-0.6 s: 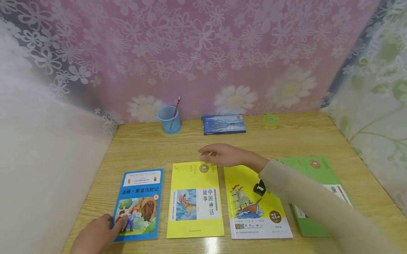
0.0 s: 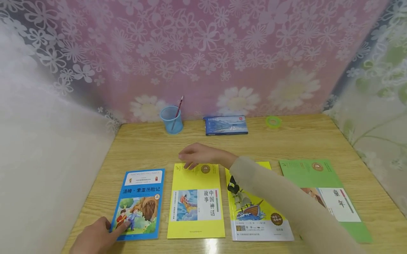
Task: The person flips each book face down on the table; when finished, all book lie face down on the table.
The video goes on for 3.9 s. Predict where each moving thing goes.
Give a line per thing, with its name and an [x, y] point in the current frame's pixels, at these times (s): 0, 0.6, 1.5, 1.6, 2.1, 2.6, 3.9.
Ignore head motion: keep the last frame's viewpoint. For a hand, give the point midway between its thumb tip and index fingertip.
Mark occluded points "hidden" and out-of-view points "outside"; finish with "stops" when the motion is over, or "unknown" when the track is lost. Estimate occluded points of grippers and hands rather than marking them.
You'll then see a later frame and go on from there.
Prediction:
blue book: [140, 204] [140, 204] [139, 204] [139, 204] [138, 203] [135, 194] [147, 192]
left hand: [124, 230] [125, 232] [127, 233] [126, 233] [121, 224] [115, 214] [131, 224]
right hand: [184, 156] [169, 169] [163, 174] [163, 174] [163, 172] [164, 162] [164, 160]

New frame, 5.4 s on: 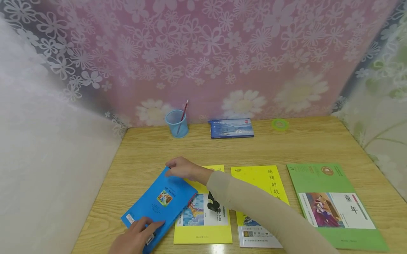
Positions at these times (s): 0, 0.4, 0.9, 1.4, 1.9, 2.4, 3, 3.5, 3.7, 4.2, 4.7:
blue book: [160, 208] [160, 210] [160, 210] [160, 209] [160, 209] [157, 210] [155, 207] [153, 204] stops
left hand: [170, 239] [170, 237] [152, 219] [143, 209] [146, 213] [148, 222] [146, 224] [145, 222] [145, 222] [145, 221] [153, 222]
right hand: [170, 169] [169, 169] [180, 180] [195, 200] [198, 208] [194, 205] [184, 194] [180, 189] unknown

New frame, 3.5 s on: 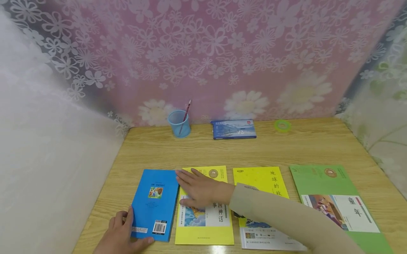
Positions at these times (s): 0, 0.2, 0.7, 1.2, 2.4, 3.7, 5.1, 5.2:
yellow book with mythical figure picture: [204, 205] [204, 205] [204, 205] [204, 205] [204, 205] [205, 203] [193, 184] [192, 182]
left hand: [147, 222] [147, 222] [147, 221] [154, 221] [186, 233] [187, 222] [164, 206] [163, 204]

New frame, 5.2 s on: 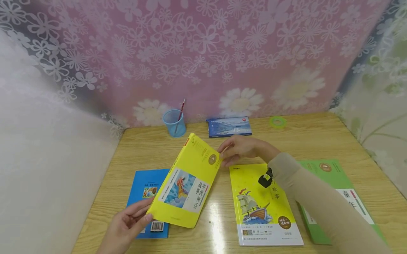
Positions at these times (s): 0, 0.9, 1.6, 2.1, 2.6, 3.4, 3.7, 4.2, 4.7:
yellow book with mythical figure picture: [188, 181] [200, 180] [201, 193] [201, 198] [201, 201] stops
left hand: [158, 205] [172, 212] [180, 229] [190, 235] [199, 243] [194, 229] [184, 217] [180, 205] [180, 206]
right hand: [223, 155] [223, 150] [219, 158] [217, 161] [216, 162] [216, 171] [220, 181] [232, 198] [232, 198]

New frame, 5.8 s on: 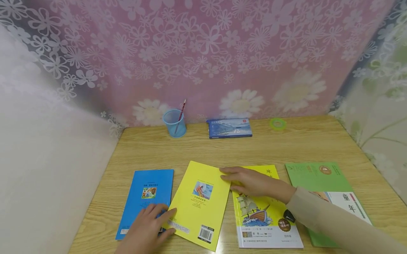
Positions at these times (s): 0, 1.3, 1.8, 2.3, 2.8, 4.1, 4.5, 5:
left hand: [181, 220] [188, 229] [189, 230] [193, 228] [208, 224] [244, 235] [243, 231] [243, 221]
right hand: [230, 182] [222, 179] [221, 180] [239, 171] [266, 165] [271, 174] [275, 173] [276, 172]

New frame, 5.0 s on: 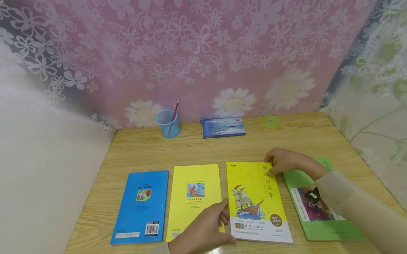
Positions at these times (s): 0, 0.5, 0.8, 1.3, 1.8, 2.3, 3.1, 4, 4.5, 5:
yellow book with sailing ship cover: [256, 200] [253, 197] [253, 193] [250, 183] [249, 171] [265, 168] [260, 180] [254, 192] [253, 195] [253, 197]
left hand: [238, 219] [235, 216] [235, 210] [230, 201] [226, 194] [232, 197] [235, 212] [251, 241] [252, 248] [253, 253]
right hand: [270, 170] [270, 170] [272, 169] [277, 154] [277, 141] [278, 137] [277, 144] [268, 156] [265, 157] [261, 158]

